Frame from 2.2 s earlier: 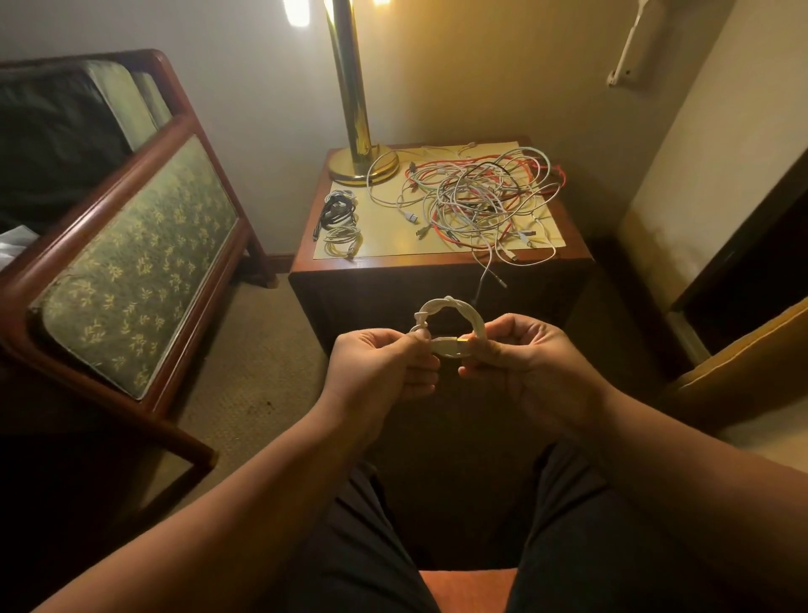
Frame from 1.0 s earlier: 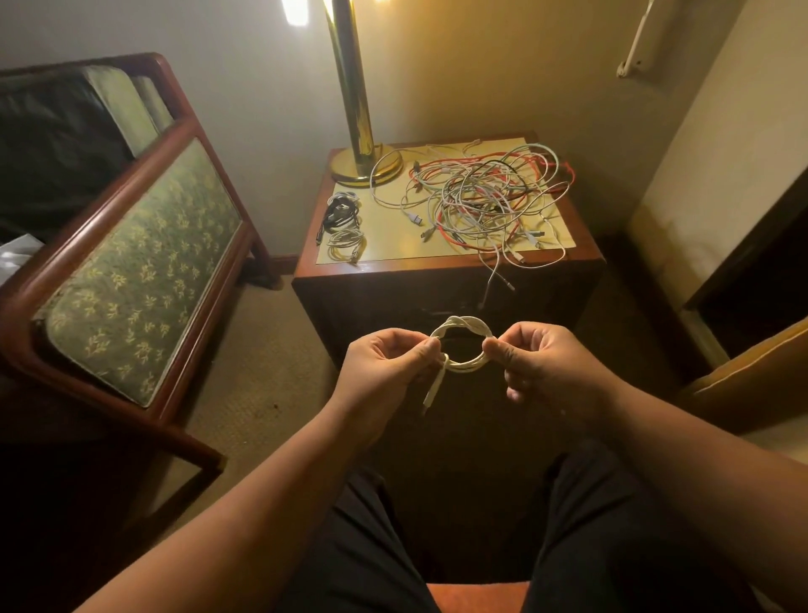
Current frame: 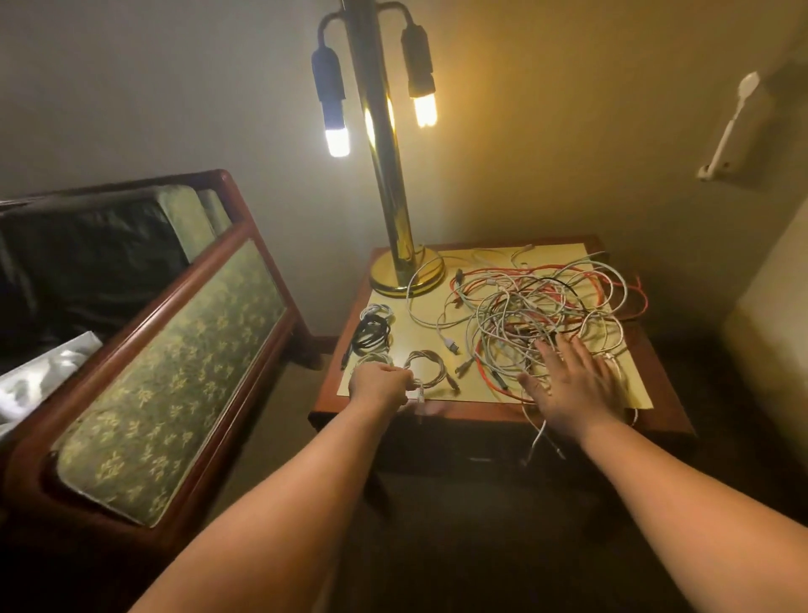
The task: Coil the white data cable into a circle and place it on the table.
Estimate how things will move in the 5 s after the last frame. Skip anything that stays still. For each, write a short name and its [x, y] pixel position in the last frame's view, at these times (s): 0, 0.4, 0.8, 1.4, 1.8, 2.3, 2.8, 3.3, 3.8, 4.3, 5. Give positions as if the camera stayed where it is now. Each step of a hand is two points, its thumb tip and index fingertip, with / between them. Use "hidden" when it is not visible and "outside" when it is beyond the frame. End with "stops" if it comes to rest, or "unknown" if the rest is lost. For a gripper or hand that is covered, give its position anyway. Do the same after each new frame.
white data cable: hidden hidden hidden [505, 323] [489, 301] [495, 222] [499, 216] [536, 284] [401, 551] outside outside
left hand: [408, 379]/[413, 381] [397, 364]/[392, 369] [471, 316]/[466, 328] [496, 310]/[489, 322] [479, 283]/[473, 296] [501, 195]/[499, 196] [489, 225]/[495, 200] [448, 349]/[454, 342] [412, 498]/[398, 432] [458, 551]/[472, 547] [477, 611]/outside
right hand: [523, 369]/[540, 337] [524, 367]/[540, 338] [524, 366]/[539, 337] [520, 370]/[546, 321] [533, 361]/[549, 343] [535, 357]/[565, 329] [559, 315]/[573, 306] [595, 384]/[555, 392] [560, 546]/outside [496, 608]/outside [537, 571]/[515, 606]

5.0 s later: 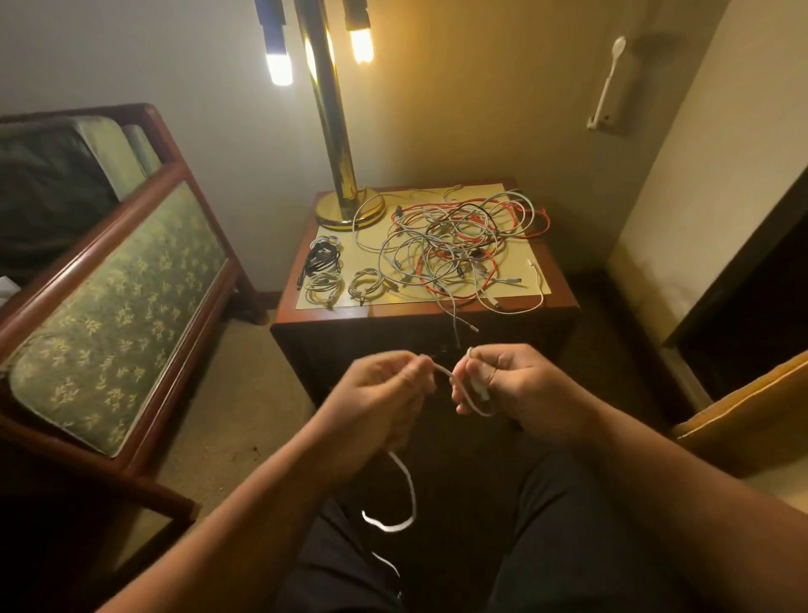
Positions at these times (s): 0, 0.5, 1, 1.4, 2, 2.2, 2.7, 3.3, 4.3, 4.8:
white data cable: [436, 386] [400, 425] [445, 406] [419, 383] [456, 386] [434, 404] [479, 371] [441, 406] [446, 407] [449, 408]
left hand: [428, 362]/[432, 395] [419, 372]/[433, 407] [448, 379]/[448, 415] [411, 366]/[434, 372] [435, 368]/[439, 388] [405, 344]/[412, 364] [458, 412]/[468, 440] [424, 367]/[426, 373] [423, 375]/[424, 372] [447, 399]/[431, 358]
right hand: [467, 362]/[453, 387] [424, 376]/[417, 397] [448, 372]/[437, 401] [434, 363]/[419, 388] [457, 357]/[438, 388] [428, 375]/[410, 417] [480, 328]/[462, 341] [439, 363]/[422, 409] [436, 363]/[439, 402] [439, 360]/[431, 395]

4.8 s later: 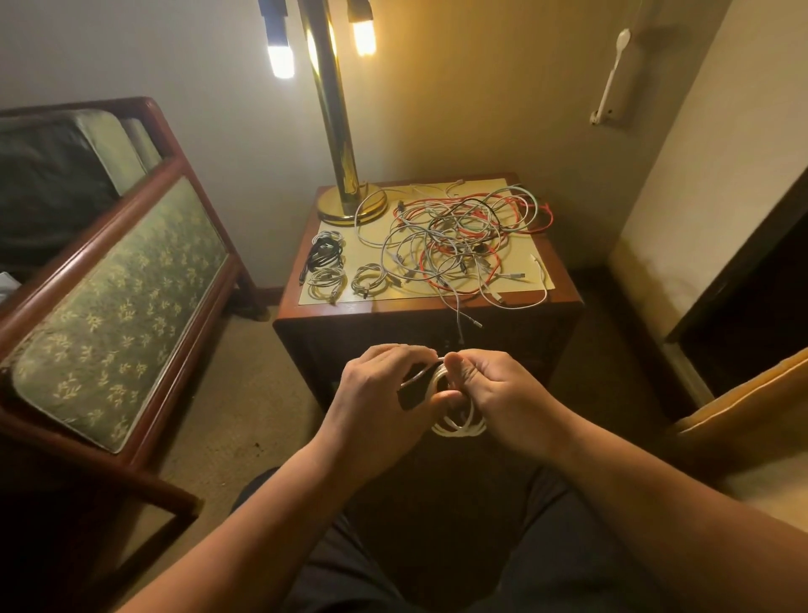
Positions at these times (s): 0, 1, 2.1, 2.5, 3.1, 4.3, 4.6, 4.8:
white data cable: [456, 403] [443, 409] [443, 414] [445, 400] [460, 400] [481, 397] [484, 394] [490, 395]
left hand: [454, 394]/[437, 352] [441, 392]/[439, 358] [420, 390]/[429, 392] [419, 387]/[418, 374] [457, 405]/[449, 386] [438, 381]/[418, 359] [439, 375]/[408, 355] [436, 375]/[400, 366]
right hand: [445, 354]/[437, 390] [451, 403]/[450, 408] [446, 404]/[444, 407] [446, 388]/[449, 399] [465, 394]/[461, 392] [472, 400]/[433, 373] [468, 400]/[433, 367] [466, 399]/[438, 367]

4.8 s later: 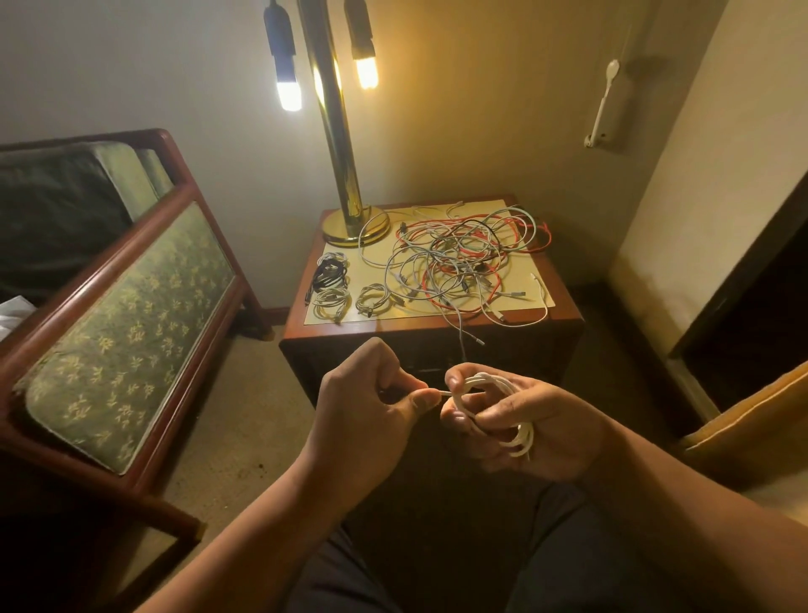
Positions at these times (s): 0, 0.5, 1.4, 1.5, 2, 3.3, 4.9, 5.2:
white data cable: [492, 412] [479, 402] [425, 390] [408, 366] [349, 277] [363, 272] stops
thin white cable: [537, 315] [537, 315] [537, 315] [537, 315] [537, 315] [537, 315] hidden [497, 310]
left hand: [439, 392]/[405, 385] [424, 388]/[402, 380] [403, 369]/[403, 372] [387, 348]/[386, 352] [339, 259]/[337, 264] unknown
right hand: [469, 416]/[441, 385] [461, 385]/[448, 384] [455, 331]/[441, 353] [459, 304]/[455, 311] [447, 284]/[469, 261] [458, 274]/[483, 251] unknown

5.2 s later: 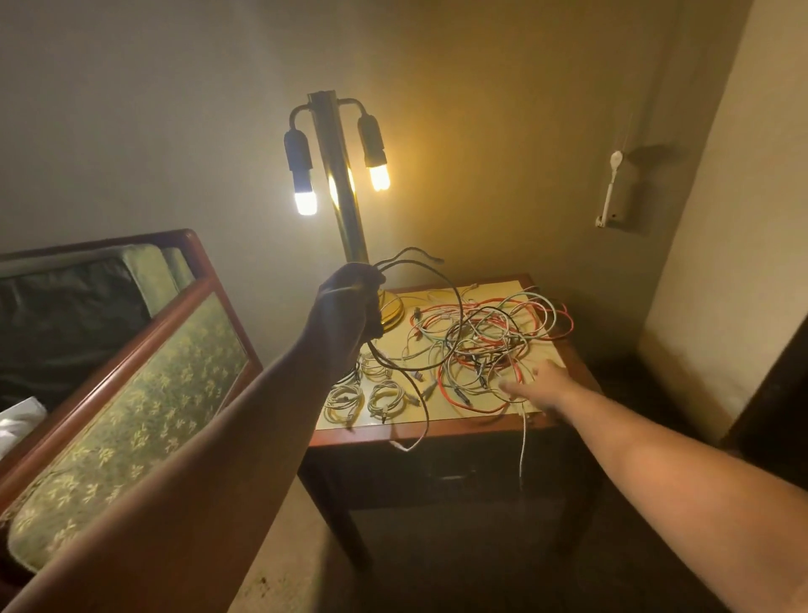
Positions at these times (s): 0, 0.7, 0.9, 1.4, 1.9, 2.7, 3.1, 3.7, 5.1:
grayish-white data cable: hidden [420, 353] [424, 355] [409, 377] [398, 505] outside outside outside [463, 601]
thin white cable: [523, 411] [525, 354] [493, 278] [474, 297] [464, 315] stops
right hand: [500, 383]/[535, 375] [520, 337]/[523, 347] [493, 266]/[496, 268] [477, 293]/[482, 295] [486, 370]/[481, 411] [477, 471]/[462, 465] [476, 532]/[453, 536] [462, 599]/[446, 612] [460, 544]/[440, 561]

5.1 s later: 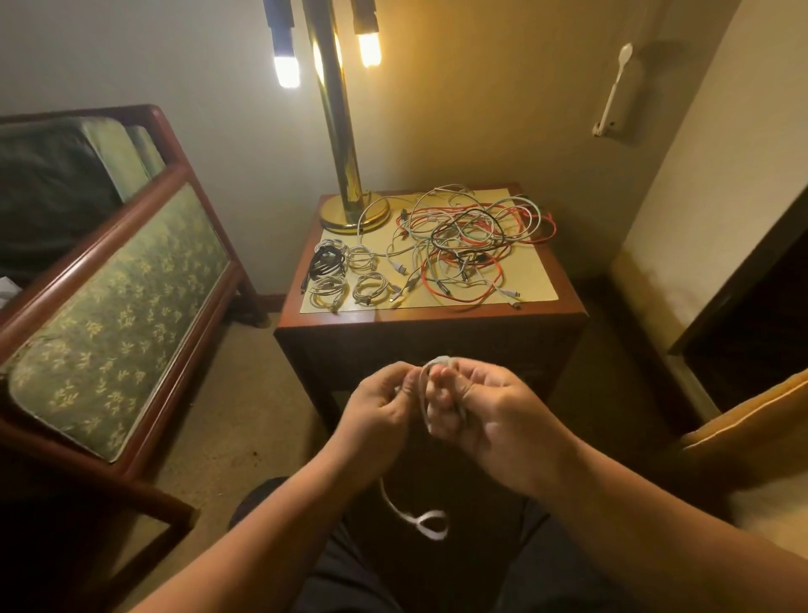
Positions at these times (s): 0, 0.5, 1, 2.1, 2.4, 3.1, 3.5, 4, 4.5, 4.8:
grayish-white data cable: [437, 398] [474, 408] [442, 414] [457, 407] [449, 391] [452, 393] [454, 391] [449, 391] [449, 392] [437, 372]
left hand: [432, 376]/[439, 392] [487, 426]/[479, 456] [427, 369]/[434, 407] [437, 364]/[445, 373] [426, 363]/[429, 360] [424, 366]/[444, 379] [448, 370]/[457, 369] [423, 374]/[427, 369] [406, 394]/[433, 371] [404, 367]/[409, 355]
right hand: [436, 372]/[417, 384] [470, 367]/[459, 379] [443, 376]/[424, 401] [454, 376]/[439, 400] [461, 355]/[427, 373] [459, 360]/[445, 389] [455, 363]/[447, 383] [464, 373]/[467, 398] [469, 385]/[465, 400] [459, 381]/[446, 384]

